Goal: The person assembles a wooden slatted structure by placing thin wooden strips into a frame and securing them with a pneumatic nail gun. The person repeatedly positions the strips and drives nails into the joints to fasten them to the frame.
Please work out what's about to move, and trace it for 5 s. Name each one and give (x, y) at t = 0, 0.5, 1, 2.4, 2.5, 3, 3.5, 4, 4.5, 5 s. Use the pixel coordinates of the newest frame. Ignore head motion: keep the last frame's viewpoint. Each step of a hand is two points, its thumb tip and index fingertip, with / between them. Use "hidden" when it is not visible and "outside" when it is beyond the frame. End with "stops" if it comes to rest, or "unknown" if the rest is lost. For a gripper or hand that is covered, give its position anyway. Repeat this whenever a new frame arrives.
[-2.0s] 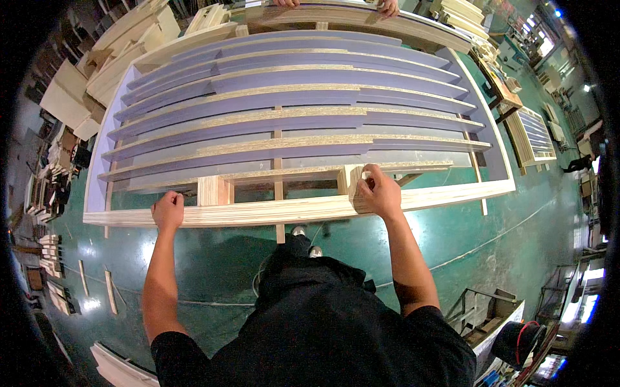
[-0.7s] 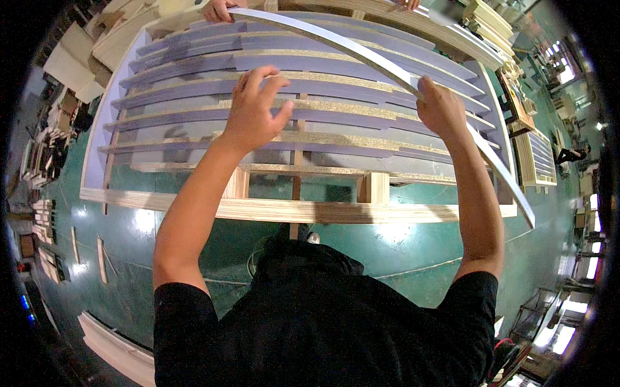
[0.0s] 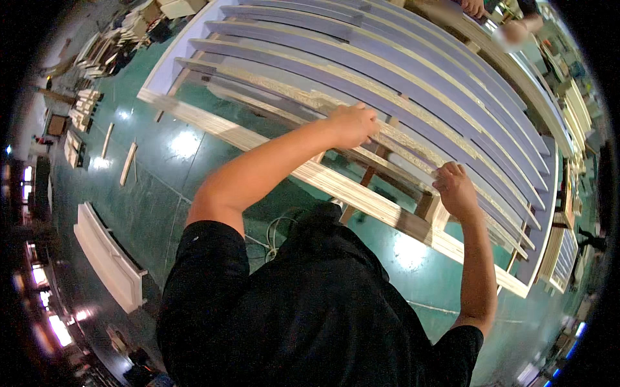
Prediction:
short laminated particleboard strip: (392, 157) (371, 156) (365, 156) (386, 160) (386, 160) (385, 158) (386, 158) (383, 156) (383, 158) (376, 169)
left hand: (365, 139)/(370, 132) (336, 140)/(338, 138) (333, 144)/(332, 135) (343, 145)/(334, 129) (343, 145)/(334, 129) (344, 145)/(334, 128) (341, 143)/(332, 128) (341, 143)/(333, 127) (342, 145)/(333, 129) (412, 89)/(419, 64)
right hand: (438, 186)/(442, 177) (411, 181)/(414, 173) (404, 176)/(406, 170) (424, 190)/(435, 187) (424, 190)/(436, 188) (423, 191)/(435, 188) (423, 190)/(434, 187) (423, 191)/(434, 188) (424, 191)/(435, 189) (469, 117)/(479, 90)

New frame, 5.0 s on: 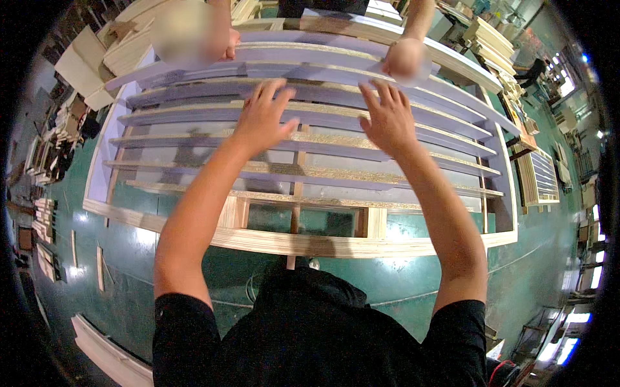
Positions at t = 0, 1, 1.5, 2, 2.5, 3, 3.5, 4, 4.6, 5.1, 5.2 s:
long lavender-faced particleboard strip: (310, 66) (309, 162) (313, 168) (312, 173) (322, 169) (312, 172) (312, 168) (307, 171) (309, 170) (302, 170) (299, 169)
left hand: (292, 120)/(289, 92) (274, 169)/(276, 153) (277, 176)/(279, 162) (269, 178)/(271, 162) (271, 177)/(276, 160) (277, 175)/(282, 164) (280, 173)/(284, 165) (232, 172)/(229, 153) (205, 174)/(206, 154) (216, 172)/(221, 154) (216, 172)/(221, 155)
right hand: (362, 117)/(361, 85) (362, 169)/(355, 159) (359, 178)/(353, 167) (352, 182)/(348, 171) (415, 186)/(426, 177) (401, 187)/(410, 181) (392, 184)/(392, 163) (393, 188)/(390, 182) (371, 184)/(372, 172) (373, 185)/(380, 174) (374, 186)/(381, 175)

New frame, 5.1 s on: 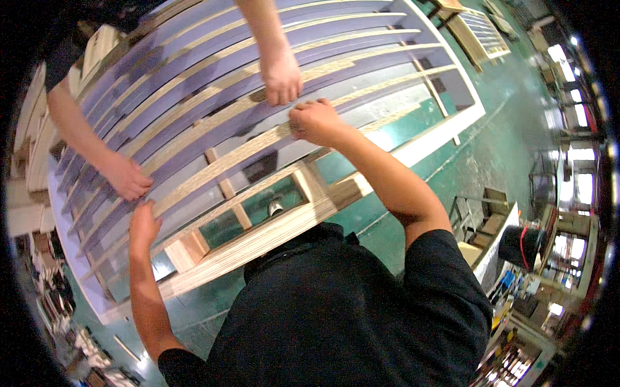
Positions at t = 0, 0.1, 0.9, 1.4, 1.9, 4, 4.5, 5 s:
long lavender-faced particleboard strip: (203, 135) (203, 135) (224, 117) (229, 110) (229, 113) (206, 135) stops
long lavender-faced particleboard strip: hidden hidden hidden hidden hidden (183, 116) (198, 99) (198, 98)
left hand: (157, 219)/(151, 202) (157, 219)/(151, 203) (185, 146)/(187, 138) (190, 143)/(192, 137) (196, 138)/(199, 132) (150, 151)/(140, 134) (166, 117)/(169, 107) (167, 124)/(169, 111)
right hand: (296, 137)/(296, 121) (297, 136)/(298, 121) (356, 68)/(362, 55) (340, 71)/(349, 55) (300, 91)/(310, 73) (284, 78)/(282, 56) (303, 62)/(304, 48) (286, 60)/(292, 49)

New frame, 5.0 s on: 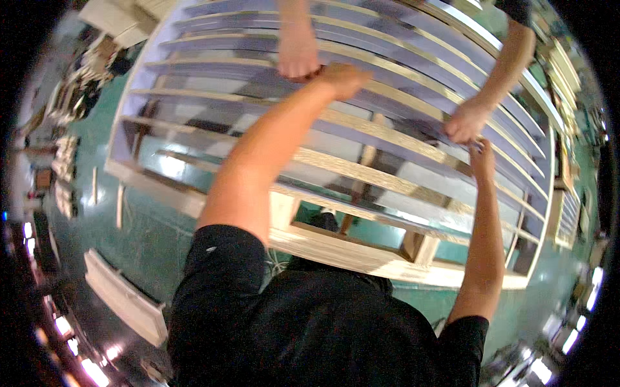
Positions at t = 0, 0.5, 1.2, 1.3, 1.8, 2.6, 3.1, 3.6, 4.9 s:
long lavender-faced particleboard strip: (392, 97) (405, 100) (392, 96) (392, 96) (401, 95) (407, 98) (405, 97) (404, 97) hidden
left hand: (352, 86)/(362, 77) (350, 85)/(360, 74) (344, 82)/(352, 74) (330, 87)/(335, 70) (280, 72)/(289, 56) (282, 74)/(289, 58) (281, 74)/(287, 60) (276, 72)/(284, 56) (369, 314)/(369, 306)
right hand: (468, 142)/(476, 138) (466, 146)/(478, 141) (461, 141)/(471, 130) (463, 144)/(472, 134) (459, 135)/(462, 135) (458, 137)/(464, 134) (458, 135)/(464, 132) (457, 136)/(462, 132) (325, 383)/(324, 385)

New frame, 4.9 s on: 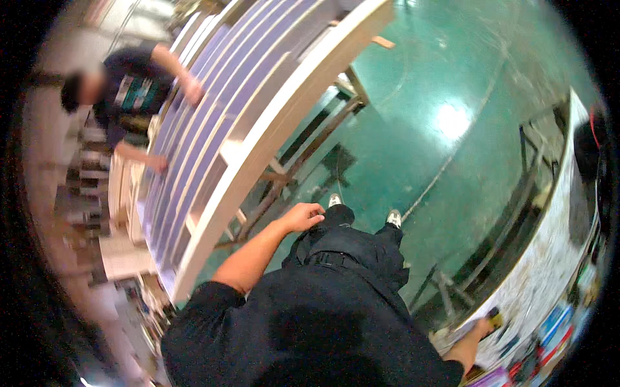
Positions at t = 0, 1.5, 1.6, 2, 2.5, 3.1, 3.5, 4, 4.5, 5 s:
yellow pneumatic nail gun: (494, 317) (212, 193) (209, 193) (182, 205) (184, 216) (187, 213) (187, 213) (186, 211) (215, 171) (230, 138)
left hand: (323, 220)/(322, 215) (203, 242)/(192, 219) (204, 246)/(193, 219) (206, 255)/(193, 222) (203, 239)/(198, 222) (206, 233)/(198, 217) (213, 244)/(197, 221) (209, 249)/(197, 221) (201, 233)/(193, 209) (237, 196)/(232, 156)
right hand: (488, 319)/(492, 322) (216, 203)/(210, 190) (214, 203)/(208, 190) (184, 210)/(182, 204) (185, 220)/(185, 213) (188, 218)/(187, 211) (189, 218)/(188, 211) (188, 216)/(186, 209) (214, 176)/(214, 164) (232, 138)/(227, 134)

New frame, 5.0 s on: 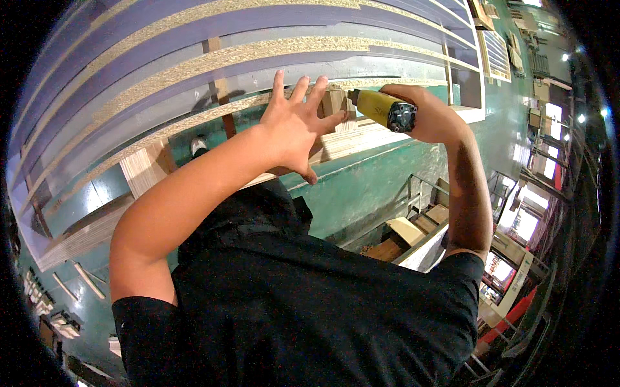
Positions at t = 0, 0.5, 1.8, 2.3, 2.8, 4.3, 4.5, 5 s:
yellow pneumatic nail gun: (384, 108) (374, 99) (394, 109) (342, 211) (266, 244) (120, 272) (118, 274) (112, 302)
left hand: (309, 174)/(343, 113) (303, 165)/(339, 113) (304, 166)/(341, 112) (229, 180)/(249, 156) (53, 225)/(47, 212) (31, 192)/(30, 181) (26, 211)/(21, 192) unknown
right hand: (393, 120)/(379, 94) (389, 111)/(368, 86) (409, 125)/(391, 94) (344, 236)/(336, 210) (261, 258)/(263, 252) (116, 273)/(119, 274) (113, 277)/(116, 277) (108, 299)/(108, 301)

